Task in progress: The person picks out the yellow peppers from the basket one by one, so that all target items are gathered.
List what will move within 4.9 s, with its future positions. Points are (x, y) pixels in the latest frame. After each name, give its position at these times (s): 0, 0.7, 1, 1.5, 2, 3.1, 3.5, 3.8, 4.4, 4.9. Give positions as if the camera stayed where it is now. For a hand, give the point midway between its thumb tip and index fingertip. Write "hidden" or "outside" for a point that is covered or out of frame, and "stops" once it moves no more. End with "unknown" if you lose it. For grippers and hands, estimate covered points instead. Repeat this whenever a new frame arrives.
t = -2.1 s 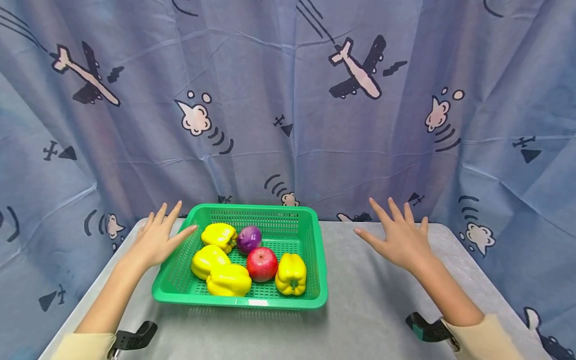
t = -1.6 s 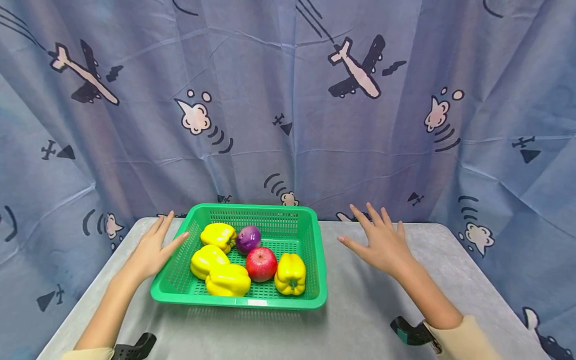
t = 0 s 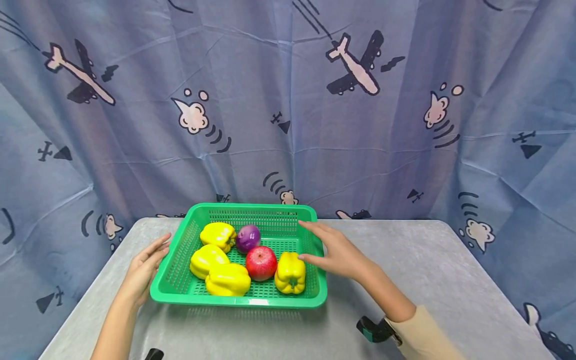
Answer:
yellow bell pepper: (290, 273) (290, 273) (290, 273) (290, 273) (290, 273) (289, 278) (287, 278) (285, 275) (286, 267) (288, 260)
right hand: (309, 239) (298, 247) (295, 250) (291, 260) (292, 264) (295, 272) (293, 269) (293, 265) (293, 256) (295, 250)

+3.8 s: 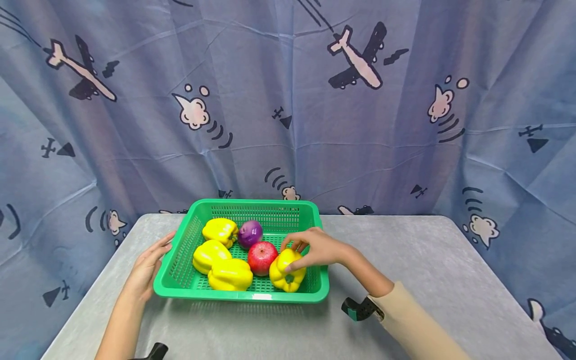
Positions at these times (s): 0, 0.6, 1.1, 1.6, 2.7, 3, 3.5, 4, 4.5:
yellow bell pepper: (287, 271) (287, 263) (289, 256) (292, 252) (301, 249) (304, 248) (309, 248) (314, 246) (321, 244)
right hand: (294, 261) (295, 252) (297, 246) (299, 242) (311, 242) (313, 245) (322, 243) (327, 240) (334, 237)

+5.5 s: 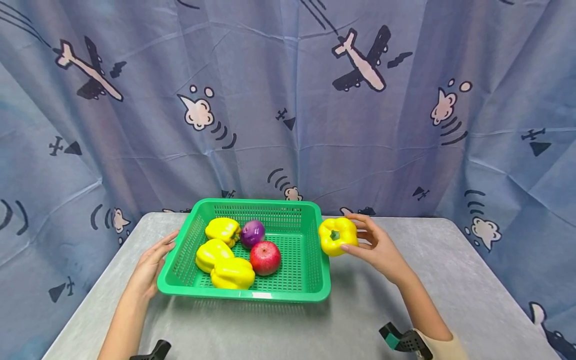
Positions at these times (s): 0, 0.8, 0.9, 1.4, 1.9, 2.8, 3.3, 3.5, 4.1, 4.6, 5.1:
yellow bell pepper: (337, 236) (351, 232) (352, 232) (355, 234) (356, 236) (357, 240) (356, 244) (356, 246) stops
right hand: (353, 229) (363, 225) (364, 226) (367, 227) (368, 229) (369, 233) (368, 237) (367, 239) stops

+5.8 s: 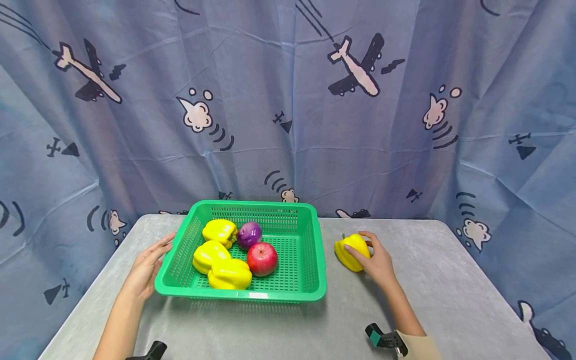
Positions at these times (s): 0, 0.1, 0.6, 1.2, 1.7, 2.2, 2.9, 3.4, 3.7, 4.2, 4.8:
right hand: (362, 239) (361, 239) (363, 239) (362, 240) (362, 240) (362, 239) (363, 238) (366, 231) (365, 226) (362, 217) (346, 210)

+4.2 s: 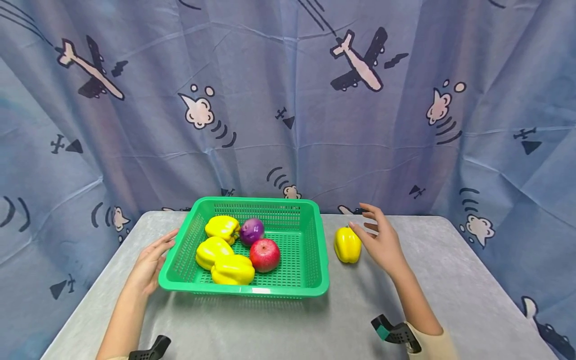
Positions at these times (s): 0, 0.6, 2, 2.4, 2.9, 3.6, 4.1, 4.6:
right hand: (364, 213) (349, 206) (296, 207) (280, 216) (266, 226) (253, 235) (246, 239) (242, 246)

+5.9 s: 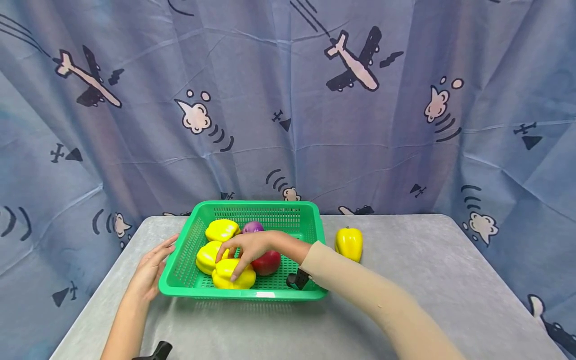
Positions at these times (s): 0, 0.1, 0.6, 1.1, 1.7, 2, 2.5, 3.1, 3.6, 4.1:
yellow bell pepper: (234, 275) (234, 275) (233, 271) (232, 267) (236, 257) (238, 253) (240, 246) (253, 244) (264, 249) (276, 256)
right hand: (235, 270) (235, 270) (235, 265) (235, 258) (240, 246) (242, 242) (244, 235) (258, 233) (272, 239) (284, 244)

